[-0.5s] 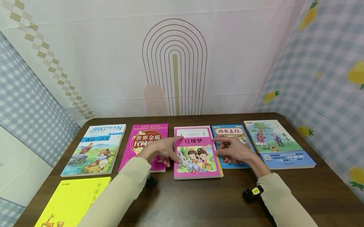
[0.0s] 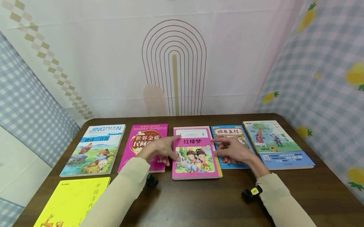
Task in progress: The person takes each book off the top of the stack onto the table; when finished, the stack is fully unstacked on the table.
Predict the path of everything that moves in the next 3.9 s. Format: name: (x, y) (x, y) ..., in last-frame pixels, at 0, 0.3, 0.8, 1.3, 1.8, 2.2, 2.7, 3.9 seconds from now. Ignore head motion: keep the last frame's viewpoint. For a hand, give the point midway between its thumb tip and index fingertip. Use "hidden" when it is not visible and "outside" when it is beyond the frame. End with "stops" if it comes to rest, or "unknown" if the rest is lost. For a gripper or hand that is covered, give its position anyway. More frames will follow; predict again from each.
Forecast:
pink 红楼梦 book with two cartoon figures: (194, 153) (194, 153) (195, 151) (191, 150) (186, 150) (179, 153) (170, 164) (141, 211)
left hand: (183, 147) (184, 147) (185, 145) (181, 142) (173, 140) (165, 144) (153, 157) (123, 204)

